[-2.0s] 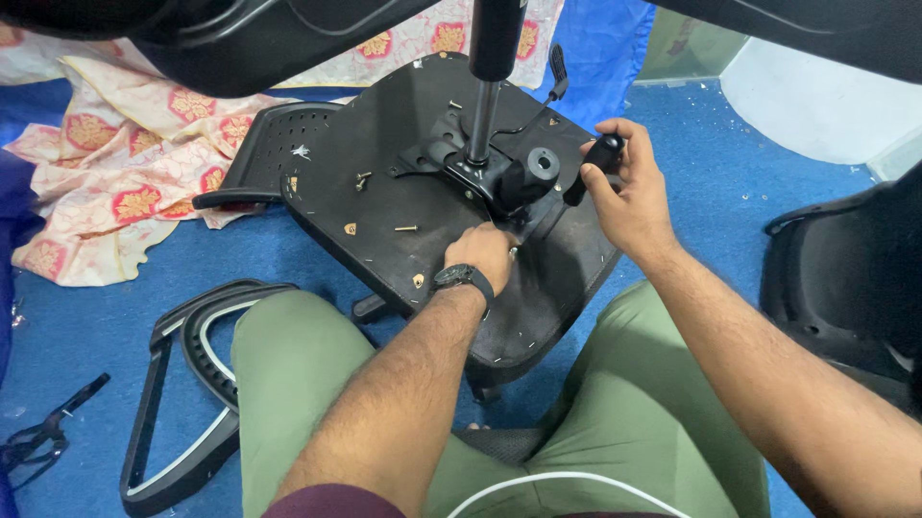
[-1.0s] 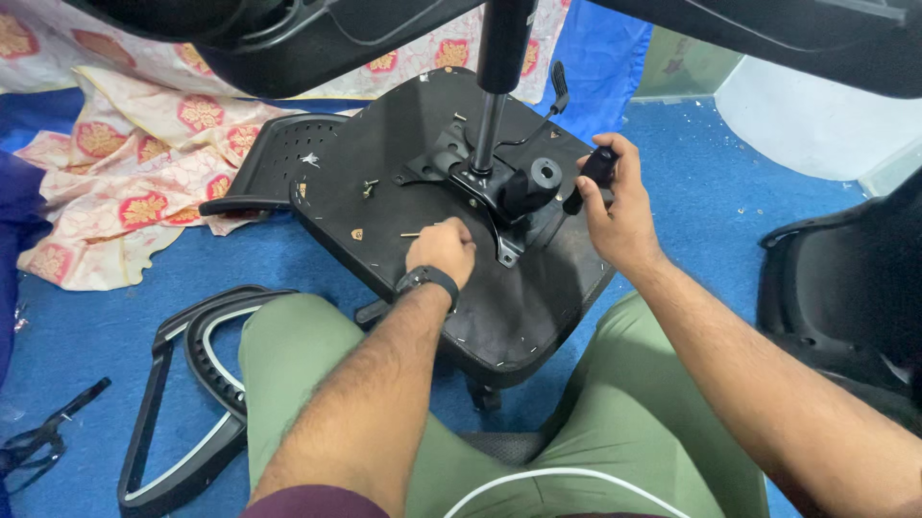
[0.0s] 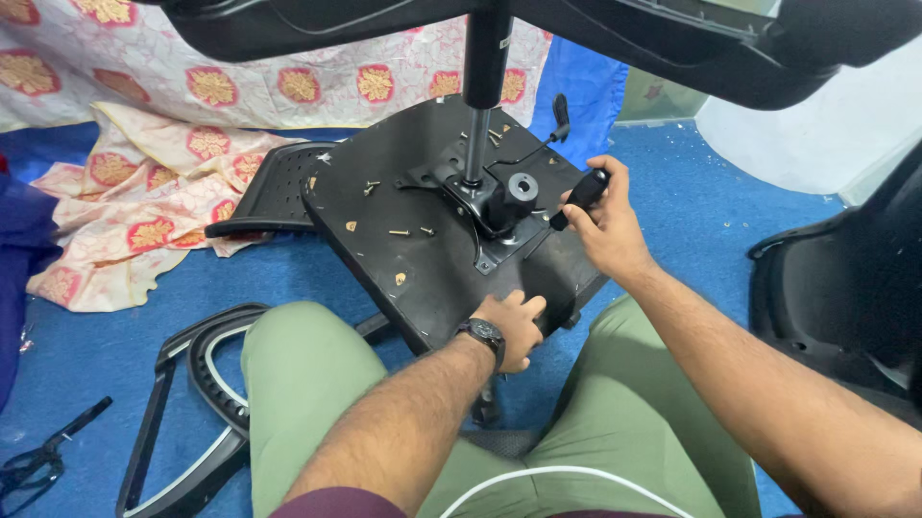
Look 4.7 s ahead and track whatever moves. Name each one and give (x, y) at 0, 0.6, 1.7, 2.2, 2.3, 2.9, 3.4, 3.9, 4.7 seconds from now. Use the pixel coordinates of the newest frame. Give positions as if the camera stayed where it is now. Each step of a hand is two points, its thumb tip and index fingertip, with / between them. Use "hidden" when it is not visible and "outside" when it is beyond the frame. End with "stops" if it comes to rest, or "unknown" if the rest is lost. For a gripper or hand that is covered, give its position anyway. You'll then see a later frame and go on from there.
black-handled screwdriver: (563, 216) (560, 212) (547, 215) stops
left hand: (521, 363)/(526, 351) (431, 339)/(431, 318) (502, 301)/(510, 265) stops
right hand: (567, 209)/(592, 163) (562, 207)/(588, 157) (546, 215)/(561, 167) (541, 211)/(558, 164) (546, 211)/(559, 161) (556, 190)/(581, 158) (552, 191)/(558, 164) (561, 183)/(569, 174) (548, 183)/(573, 175)

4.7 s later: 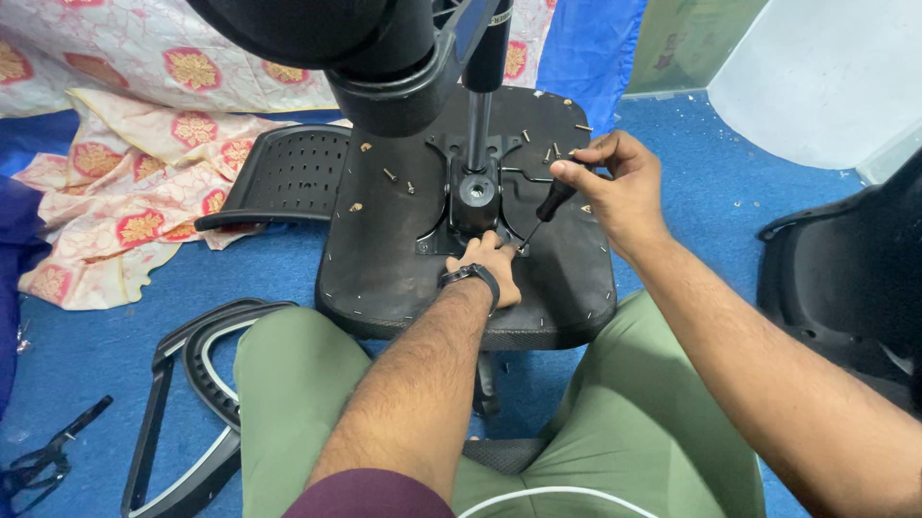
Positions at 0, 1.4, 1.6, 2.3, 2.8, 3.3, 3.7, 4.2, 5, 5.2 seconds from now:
right hand: (556, 167)/(583, 158) (560, 170)/(592, 158) (572, 169)/(579, 149) (561, 168)/(586, 152) (561, 165)/(583, 153) (569, 164)/(584, 151) (566, 170)/(582, 162) (574, 163)/(582, 152) (569, 166)/(573, 147) (581, 164)/(581, 152)

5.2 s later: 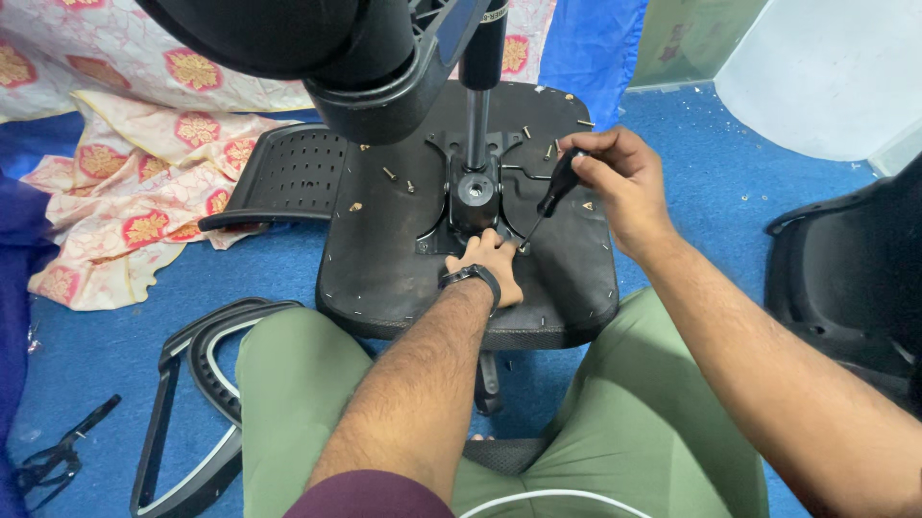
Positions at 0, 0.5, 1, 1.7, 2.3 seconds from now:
right hand: (581, 162)/(581, 149) (582, 162)/(583, 146) (575, 161)/(569, 141) (573, 170)/(581, 144) (557, 181)/(571, 154)

